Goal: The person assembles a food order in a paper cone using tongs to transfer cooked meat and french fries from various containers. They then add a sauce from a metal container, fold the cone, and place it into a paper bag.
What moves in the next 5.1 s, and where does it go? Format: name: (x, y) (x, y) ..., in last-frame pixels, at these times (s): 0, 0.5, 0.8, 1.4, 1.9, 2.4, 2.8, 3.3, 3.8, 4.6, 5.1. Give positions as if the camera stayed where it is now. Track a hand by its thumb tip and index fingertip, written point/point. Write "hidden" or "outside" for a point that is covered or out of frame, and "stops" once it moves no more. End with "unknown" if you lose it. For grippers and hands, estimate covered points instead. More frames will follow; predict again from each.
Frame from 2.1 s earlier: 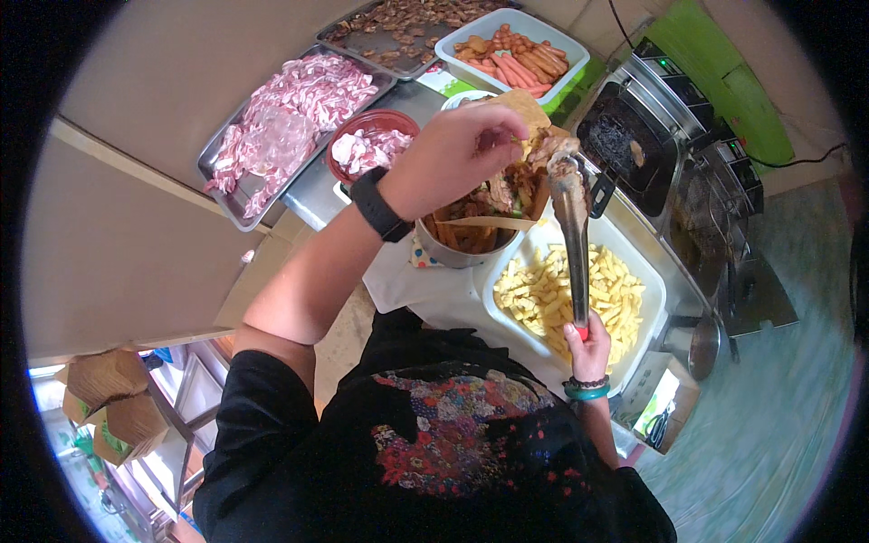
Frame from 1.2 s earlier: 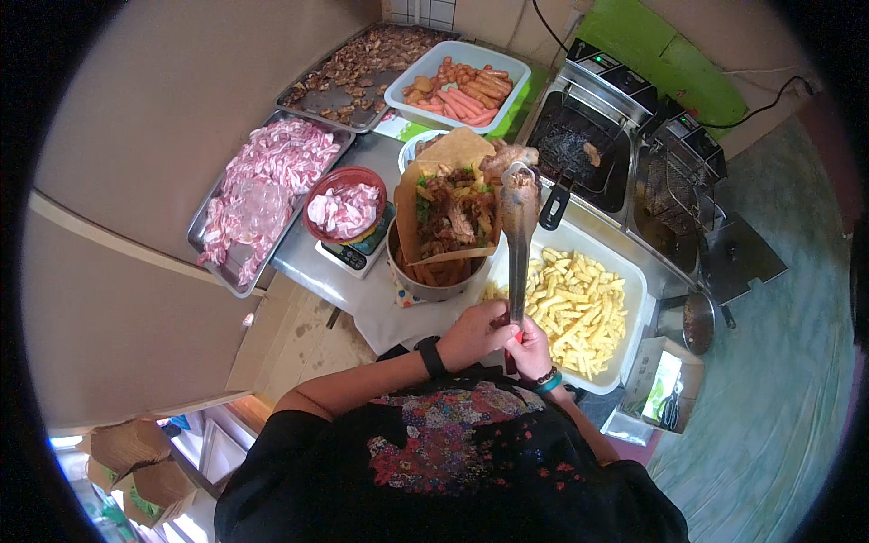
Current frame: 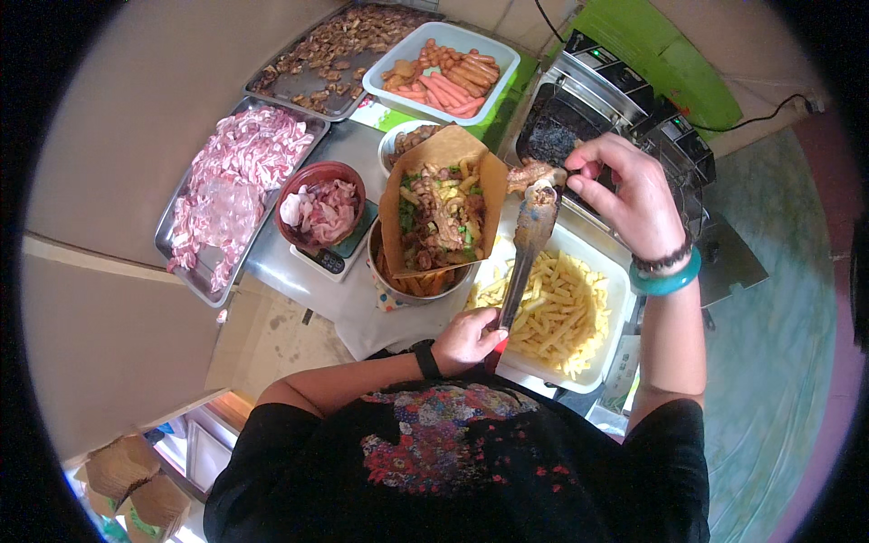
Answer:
metal tongs with red handle: (521, 271) (525, 272) (525, 271) (530, 263) (517, 263) (479, 264) (480, 265) (471, 265) (473, 262) (509, 253) (540, 279)
large piece of fried chicken: (535, 176) (530, 180) (526, 180) (533, 170) (519, 168) (472, 161) (460, 149) (446, 144) (451, 144) (491, 154) (447, 201)
left hand: (503, 334)/(499, 329) (505, 335)/(502, 327) (505, 336)/(498, 330) (505, 332)/(498, 326) (501, 331)/(497, 326) (488, 328)/(494, 321) (489, 331)/(496, 324) (483, 329)/(491, 319) (486, 327)/(493, 319) (505, 328)/(508, 315) (482, 346)/(483, 336)
right hand: (580, 185)/(583, 170) (562, 176)/(565, 167) (557, 175)/(561, 167) (562, 158)/(566, 146) (596, 141)/(597, 140) (602, 309)/(598, 305) (678, 349)/(678, 346) (674, 337)/(674, 336) (665, 345)/(668, 340) (497, 352)/(518, 306) (550, 362)/(554, 335)

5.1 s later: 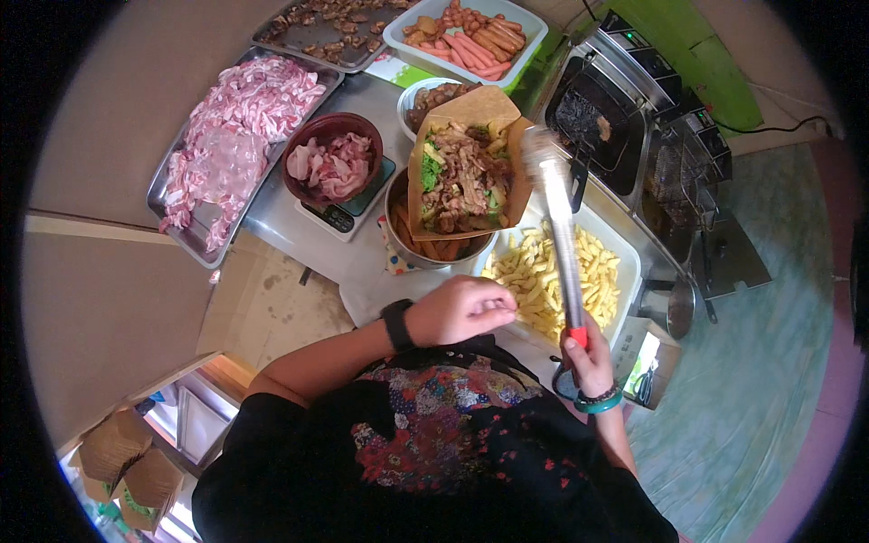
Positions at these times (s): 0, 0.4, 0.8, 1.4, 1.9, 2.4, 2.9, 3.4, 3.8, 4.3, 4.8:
metal tongs with red handle: (563, 251) (634, 202) (611, 182) (657, 186) (678, 169) (663, 179) (662, 144) (658, 132) (678, 141) (619, 230) (706, 148)
small piece of fried meat: (603, 128) (603, 128) (603, 128) (629, 106) (630, 101) (632, 105) (629, 104) (628, 103) (640, 96) (507, 164) hidden
wire fryer basket with black handle: (589, 119) (589, 119) (590, 118) (620, 100) (617, 90) (621, 101) stops
left hand: (506, 317)/(507, 306) (411, 215)/(397, 187) (427, 203)/(423, 181) (433, 206)/(430, 177) (430, 211)/(427, 179) (431, 210)/(428, 182) (431, 210)/(428, 184) (433, 209)/(430, 182) (439, 212)/(432, 168) (438, 192)/(429, 169) (431, 191)/(432, 179)
right hand: (570, 338)/(572, 310) (600, 218)/(588, 221) (577, 184)/(568, 176) (616, 192)/(610, 178) (655, 169)/(644, 163) (639, 189)/(629, 185) (672, 180)/(684, 183) (680, 149)/(681, 153) (695, 173)/(701, 173) (684, 298)/(690, 263) (742, 216)/(749, 197)

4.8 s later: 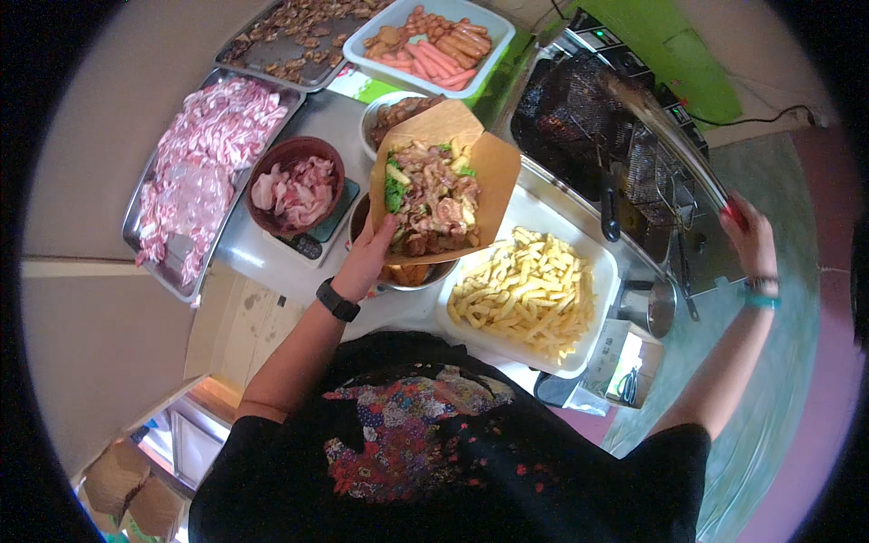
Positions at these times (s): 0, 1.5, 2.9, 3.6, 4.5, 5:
brown paper food box: (439, 186) (441, 183) (432, 182) (422, 182) (400, 188) (386, 201)
metal tongs with red handle: (682, 149) (634, 127) (716, 205) (683, 216) stops
fried red sausage: hidden (580, 104) (426, 145) (420, 139) (402, 136) (388, 141)
left hand: (394, 217)/(396, 202) (395, 218)/(397, 203) (387, 226)/(389, 208) (367, 230)/(374, 210) (335, 239)/(346, 220) (323, 254)/(326, 231)
right hand: (721, 219)/(728, 198) (673, 153)/(676, 141) (717, 244)/(727, 245) (697, 191)/(701, 193) (647, 112)/(652, 115) (619, 66)/(634, 73)

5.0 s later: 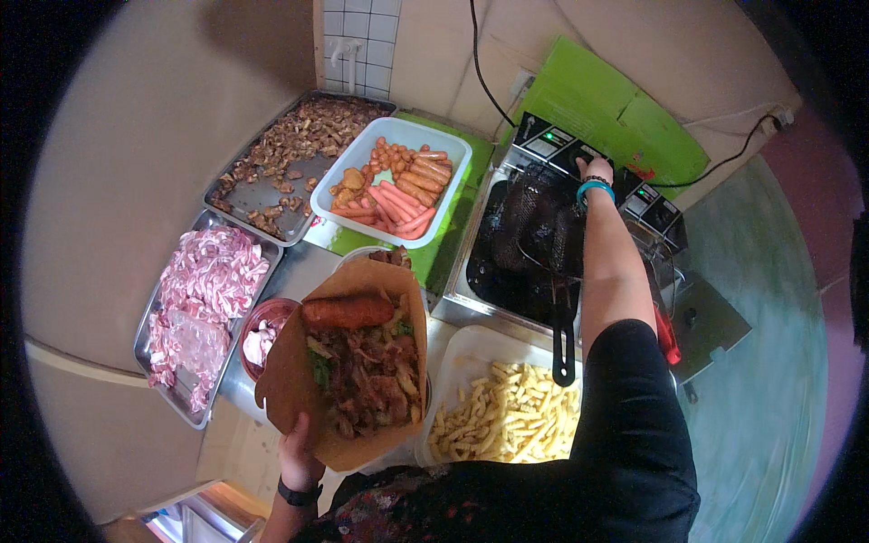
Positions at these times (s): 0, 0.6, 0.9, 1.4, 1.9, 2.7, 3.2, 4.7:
brown paper food box: (353, 367) (364, 359) (364, 349) (363, 390) (291, 435) outside outside hidden
fried red sausage: (348, 311) (365, 310) (360, 308) (355, 348) (267, 399) outside outside hidden
left hand: (301, 417)/(305, 394) (317, 414)/(318, 393) (313, 405)/(318, 381) (328, 450)/(333, 435) (274, 492)/(273, 469) outside outside unknown
right hand: (575, 160)/(591, 162) (625, 169)/(640, 159) unknown

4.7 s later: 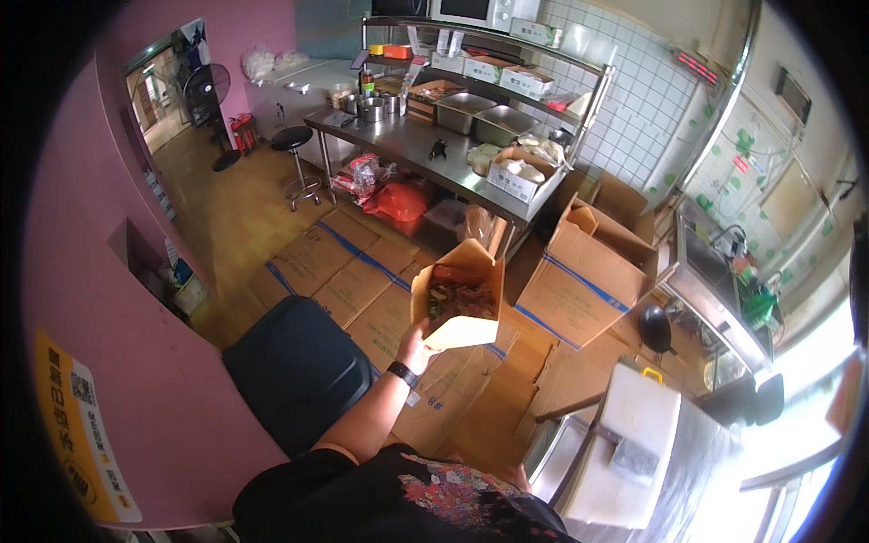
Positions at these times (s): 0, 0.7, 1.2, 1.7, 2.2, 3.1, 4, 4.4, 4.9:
brown paper food box: (459, 299) (406, 211) (403, 169) (399, 149) (410, 128) (433, 144) (446, 148) stops
fried red sausage: (459, 276) (398, 196) (397, 158) (393, 142) (402, 121) (417, 142) (430, 147) stops
black stapler: (439, 148) (439, 148) (439, 148) (439, 148) (445, 153) (461, 170) stops
small metal ladle: hidden hidden hidden (503, 128) (503, 128) (503, 128) (503, 130) (501, 124) (518, 118)
left hand: (424, 319)/(437, 319) (385, 228)/(387, 236) (385, 183)/(389, 187) (389, 156)/(391, 163) (397, 124)/(399, 136) (415, 136)/(412, 144) (427, 142)/(426, 149) stops
right hand: (524, 458)/(510, 461) (515, 72)/(482, 78) (476, 46)/(464, 55) (432, 108)/(428, 113) (435, 164)/(439, 155) (539, 151)/(547, 161) (528, 145)/(532, 147) (523, 127)/(520, 133) (524, 133)/(528, 134)

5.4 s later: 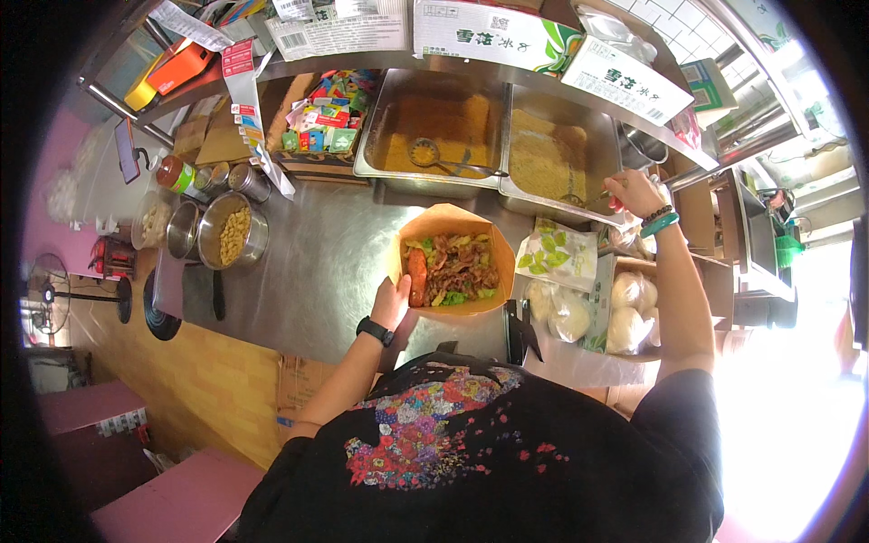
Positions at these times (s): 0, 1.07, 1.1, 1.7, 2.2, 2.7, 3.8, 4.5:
brown paper food box: (452, 263) (478, 245) (480, 245) (481, 245) (483, 246) (483, 245) (476, 248) (466, 252)
fried red sausage: (417, 276) (444, 258) (446, 257) (445, 260) (447, 260) (447, 261) (439, 260) (432, 276)
small metal ladle: (592, 200) (563, 181) (563, 178) (531, 282) (517, 274) (520, 282) (549, 190) (553, 189)
left hand: (408, 279)/(406, 275) (433, 256)/(434, 264) (434, 256)/(435, 264) (436, 258)/(432, 264) (438, 258)/(435, 267) (441, 259)/(441, 275) (423, 252)/(420, 256) (438, 240)/(432, 236)
right hand: (608, 181)/(611, 191) (621, 209)/(605, 202) (623, 210)/(607, 203) (609, 303)/(589, 299) (593, 291)/(574, 287) (607, 286)/(588, 286) (605, 195)/(585, 198) (537, 256)/(527, 249)

